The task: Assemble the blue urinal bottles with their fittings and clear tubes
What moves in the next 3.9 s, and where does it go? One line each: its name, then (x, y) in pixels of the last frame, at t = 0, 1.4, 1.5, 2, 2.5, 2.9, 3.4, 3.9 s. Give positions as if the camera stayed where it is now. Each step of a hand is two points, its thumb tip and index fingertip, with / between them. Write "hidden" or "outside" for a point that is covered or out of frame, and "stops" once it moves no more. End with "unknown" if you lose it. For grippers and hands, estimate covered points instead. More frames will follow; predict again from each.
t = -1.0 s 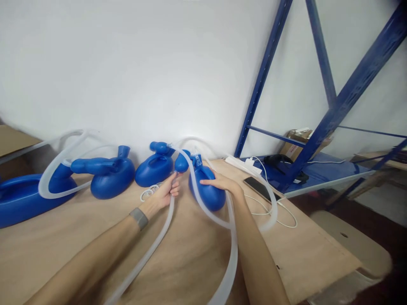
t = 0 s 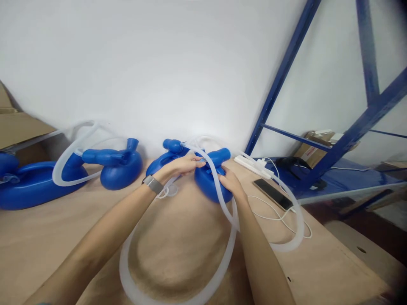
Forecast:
blue funnel cup with handle: (218, 158) (243, 153) stops
blue urinal bottle: (212, 183) (232, 175) stops
long clear tube: (149, 300) (214, 270) stops
blue urinal bottle: (121, 171) (120, 207) (115, 208) (120, 204) (107, 212) (105, 214) (111, 216) (113, 214)
blue funnel cup with handle: (103, 157) (76, 187) (70, 187) (57, 189) stops
white plastic ring: hidden (161, 198) (161, 198) (161, 198) (157, 202) (156, 182) (140, 183) (138, 182)
left hand: (208, 165)/(207, 167) (84, 209)/(103, 192) (70, 209)/(89, 193) (127, 200)/(125, 179) (129, 209)/(127, 187) (127, 210)/(126, 187) (129, 212)/(130, 190) (129, 213)/(129, 191)
right hand: (211, 171)/(215, 166) (164, 214)/(167, 194) (167, 209)/(170, 193) (170, 203)/(169, 194) (157, 208)/(159, 206) (157, 181)/(157, 174) (143, 189)/(139, 178) (137, 192)/(134, 181)

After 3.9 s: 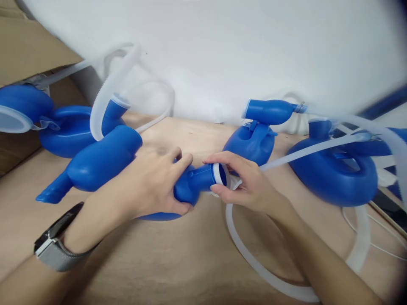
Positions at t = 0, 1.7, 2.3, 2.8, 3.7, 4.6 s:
blue urinal bottle: (167, 193) (161, 204) (145, 223) stops
blue funnel cup with handle: (102, 158) (102, 158) (102, 158) (108, 150) (161, 134) (211, 203)
white plastic ring: (218, 194) (218, 194) (218, 194) (219, 188) (223, 172) hidden
left hand: (188, 201)/(183, 168) (194, 198)/(186, 174) (186, 184)/(174, 151) (128, 153)/(117, 136) (169, 147)/(158, 106) unknown
right hand: (208, 184)/(202, 163) (193, 183)/(196, 161) (230, 147)/(210, 146) (213, 195)/(207, 184) (193, 179)/(189, 164) unknown

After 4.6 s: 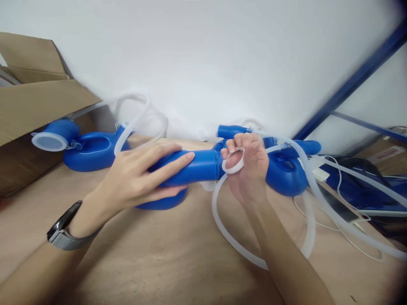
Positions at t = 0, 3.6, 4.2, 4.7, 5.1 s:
blue funnel cup with handle: (186, 168) (197, 208) (166, 140) (170, 149) (189, 167)
white plastic ring: (233, 161) (238, 196) (224, 176) (217, 166) (213, 161)
clear round lid with strap: (209, 185) (209, 185) (209, 185) (217, 176) (232, 146)
left hand: (181, 182)/(194, 156) (202, 220)/(207, 174) (171, 135)/(171, 136) (173, 148)/(175, 142) (194, 180)/(196, 151)
right hand: (250, 134)/(245, 149) (234, 185)/(193, 155) (210, 173)/(202, 168) (213, 182)/(214, 178) (241, 137)/(248, 154)

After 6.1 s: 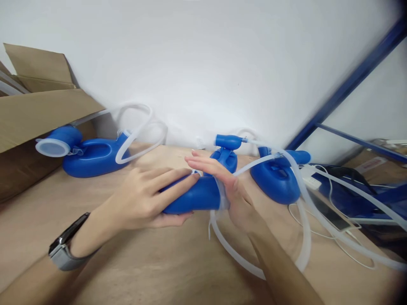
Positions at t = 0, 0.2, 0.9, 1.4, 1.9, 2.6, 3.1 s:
blue funnel cup with handle: (194, 194) (199, 195) (203, 207) (212, 225) (195, 202) (172, 161) (169, 160)
clear round lid with strap: (223, 194) (228, 195) (234, 211) (247, 227) (227, 199) (190, 139) (188, 138)
left hand: (193, 212)/(198, 178) (195, 212)/(198, 180) (189, 209)/(213, 207) (194, 238)/(219, 214) (202, 216)/(206, 181) (182, 166)/(180, 156) (182, 164)/(175, 149)
right hand: (229, 178)/(190, 163) (247, 177)/(194, 162) (244, 145)/(208, 148) (243, 155)/(199, 156) (254, 158)/(226, 145) (212, 170)/(209, 169) (200, 172)/(200, 164)

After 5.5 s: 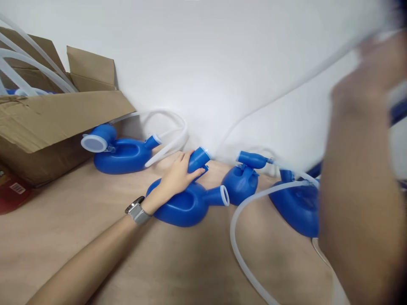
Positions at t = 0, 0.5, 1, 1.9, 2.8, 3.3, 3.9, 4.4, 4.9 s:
clear round lid with strap: (205, 152) (205, 152) (206, 153) (206, 151) (206, 152) (205, 152) (205, 151) (201, 147) (199, 147)
clear tube with end cap: hidden hidden (308, 190) (261, 167) (250, 175) (254, 175) (249, 170) stops

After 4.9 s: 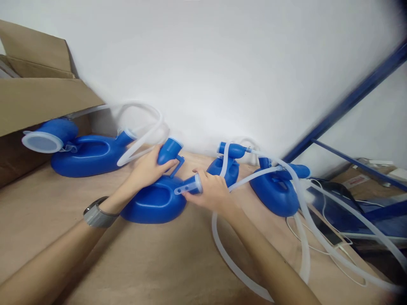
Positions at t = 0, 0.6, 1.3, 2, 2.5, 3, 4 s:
clear tube with end cap: (225, 159) (229, 161) (227, 163) (221, 161) (215, 161) (218, 159) (220, 160)
right hand: (182, 191)/(193, 171) (185, 181)/(198, 181) (179, 182)/(197, 179) (180, 190)/(188, 171) (183, 191)/(185, 176) (181, 180)/(180, 181) (182, 183)/(184, 185)

